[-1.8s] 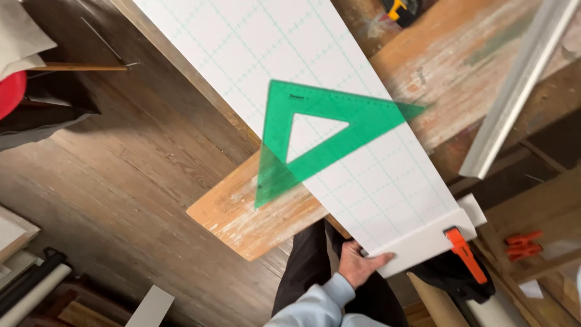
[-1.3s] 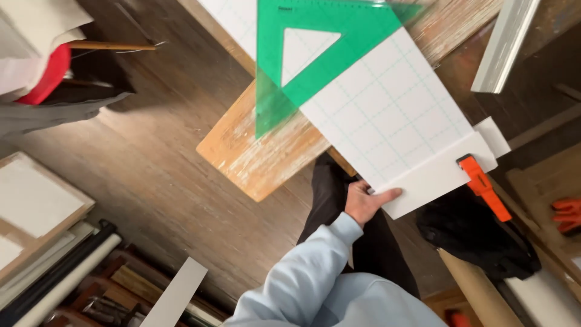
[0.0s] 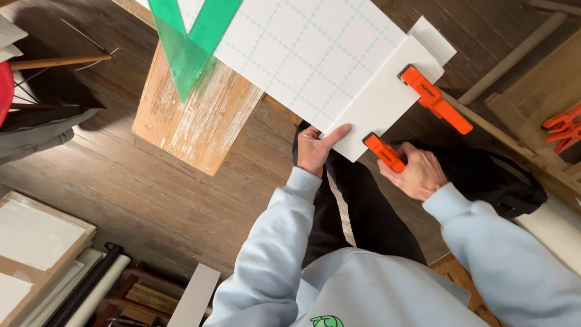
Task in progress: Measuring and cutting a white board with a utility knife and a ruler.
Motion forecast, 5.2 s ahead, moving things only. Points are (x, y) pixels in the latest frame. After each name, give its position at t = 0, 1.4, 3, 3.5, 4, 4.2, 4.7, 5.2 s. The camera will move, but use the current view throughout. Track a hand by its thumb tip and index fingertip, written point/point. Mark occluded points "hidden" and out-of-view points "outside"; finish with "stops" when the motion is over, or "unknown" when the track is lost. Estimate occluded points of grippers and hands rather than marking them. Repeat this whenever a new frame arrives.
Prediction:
green triangular set square: (189, 32) outside outside outside outside outside outside outside
orange spring clamp: (385, 153) (379, 129) stops
left hand: (347, 128)/(341, 124) (186, 81)/(162, 68) outside outside outside outside stops
right hand: (380, 164)/(400, 160) (306, 97)/(314, 76) unknown

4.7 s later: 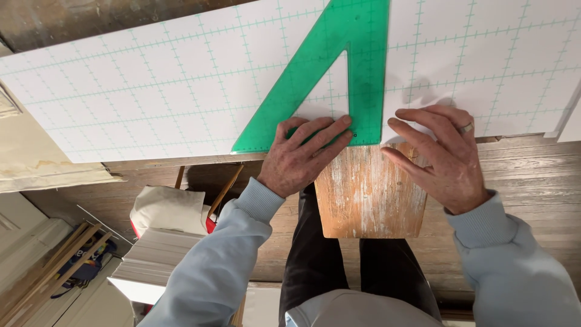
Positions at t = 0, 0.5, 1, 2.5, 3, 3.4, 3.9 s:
green triangular set square: (331, 84) (332, 82) (322, 79) (321, 75) (332, 73) (335, 70) (327, 78)
long aluminium ruler: hidden hidden hidden hidden hidden outside (499, 6)
left hand: (333, 150)/(349, 133) (332, 150)/(349, 133) (323, 146)/(340, 127) (322, 159)/(319, 118) (335, 138)/(338, 111) (334, 130)/(338, 105) (327, 140)/(330, 119)
right hand: (385, 153)/(393, 124) (380, 150)/(383, 124) (357, 150)/(354, 133) (362, 144)/(356, 128) outside outside (486, 161)/(495, 142)

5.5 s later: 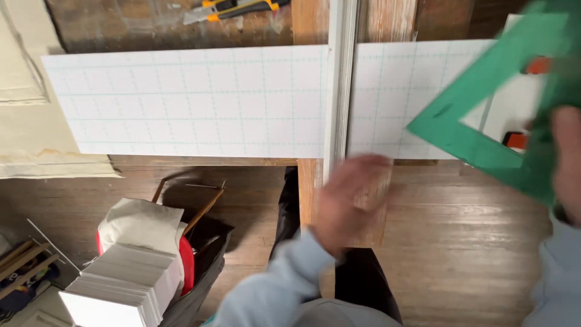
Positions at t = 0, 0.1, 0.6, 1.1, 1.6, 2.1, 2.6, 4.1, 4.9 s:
green triangular set square: (508, 104) (473, 113) (431, 107) (435, 106) (442, 117) (446, 130) (438, 145) (443, 113) (443, 113)
long aluminium ruler: (340, 86) (349, 89) (351, 85) (358, 89) (368, 87) (372, 106) (361, 126) (363, 103) (364, 104)
left hand: (400, 190)/(390, 169) (360, 178)/(346, 147) (382, 162)/(386, 127) (385, 162)/(388, 128) (391, 167)/(395, 132) (392, 163)/(402, 134) (384, 166)/(392, 138) (385, 174)/(391, 139) (388, 170)/(389, 139)
right hand: (559, 112)/(539, 92) (511, 112)/(533, 67) (445, 147)/(466, 91) (461, 164)/(473, 121) (538, 193)/(565, 168) (539, 187)/(550, 172) (523, 186)/(529, 170) (503, 181)/(502, 171) (491, 187)/(499, 176)

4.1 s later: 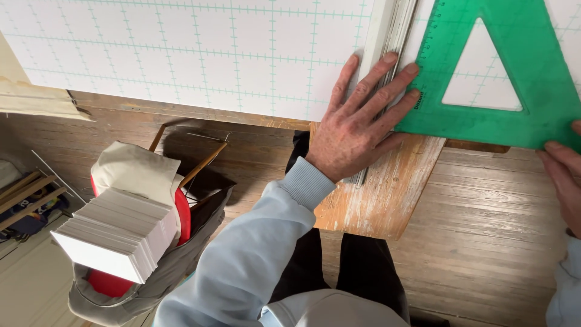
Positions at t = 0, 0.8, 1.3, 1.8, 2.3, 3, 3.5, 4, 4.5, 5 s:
green triangular set square: (483, 73) (483, 73) (474, 68) (473, 64) (483, 54) (483, 53) (495, 56) (500, 62) (501, 69) (504, 76)
long aluminium ruler: (386, 44) (388, 44) (388, 44) (395, 36) (396, 46) (400, 49) (401, 51) (397, 56) (398, 55) (399, 21)
left hand: (403, 141)/(417, 95) (406, 137)/(414, 95) (405, 139)/(412, 101) (402, 153)/(417, 101) (381, 131)/(417, 14) (387, 139)/(417, 19) (385, 139)/(418, 17) (385, 141)/(416, 22) (386, 136)/(413, 22) (387, 131)/(412, 13)
right hand: (544, 162)/(546, 149) (528, 168)/(543, 154) (430, 141)/(465, 42) (422, 138)/(446, 22) (423, 141)/(448, 18) (419, 139)/(442, 18) (422, 142)/(448, 23) (429, 144)/(453, 25) (426, 147)/(452, 31) (477, 155)/(535, 82)

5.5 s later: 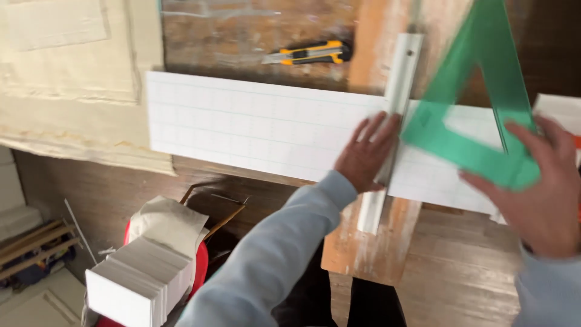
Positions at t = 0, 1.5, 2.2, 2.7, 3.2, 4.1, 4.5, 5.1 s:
green triangular set square: (477, 114) outside outside outside outside hidden hidden hidden
long aluminium ruler: (390, 132) (397, 148) (392, 137) (393, 137) (391, 137) (376, 145) (376, 149) (377, 152)
yellow and black utility knife: (310, 54) (455, 257) outside (447, 326) outside (402, 296) (407, 277) (407, 269)
left hand: (382, 192)/(394, 131) (388, 206)/(405, 138) (380, 194)/(401, 127) (378, 197)/(399, 128) (378, 197)/(397, 128) (366, 202)/(382, 127) stops
right hand: (466, 176)/(511, 127) (440, 258)/(444, 236) outside/(473, 326) outside/(447, 319) (449, 309)/(450, 319) (398, 292)/(410, 267) (405, 276)/(410, 256) (408, 272)/(410, 263)

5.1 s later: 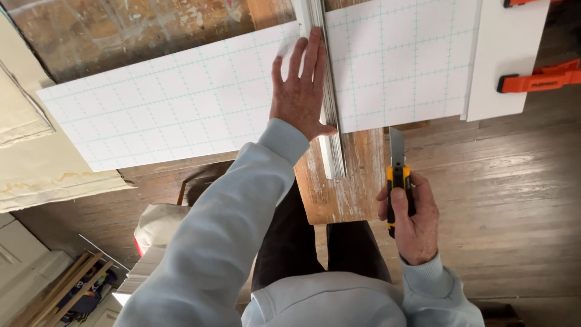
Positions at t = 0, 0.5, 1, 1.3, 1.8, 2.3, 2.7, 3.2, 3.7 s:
yellow and black utility knife: (398, 184) (367, 112) (335, 63) (332, 62) (330, 65) (328, 67) (326, 70) (328, 90) (334, 116)
right hand: (398, 190)/(397, 179) (359, 129)/(380, 98) (335, 85)/(345, 40) (332, 84)/(340, 41) (333, 86)/(337, 44) (332, 91)/(334, 50) (330, 93)/(333, 54) (332, 110)/(333, 74) (336, 136)/(339, 101)

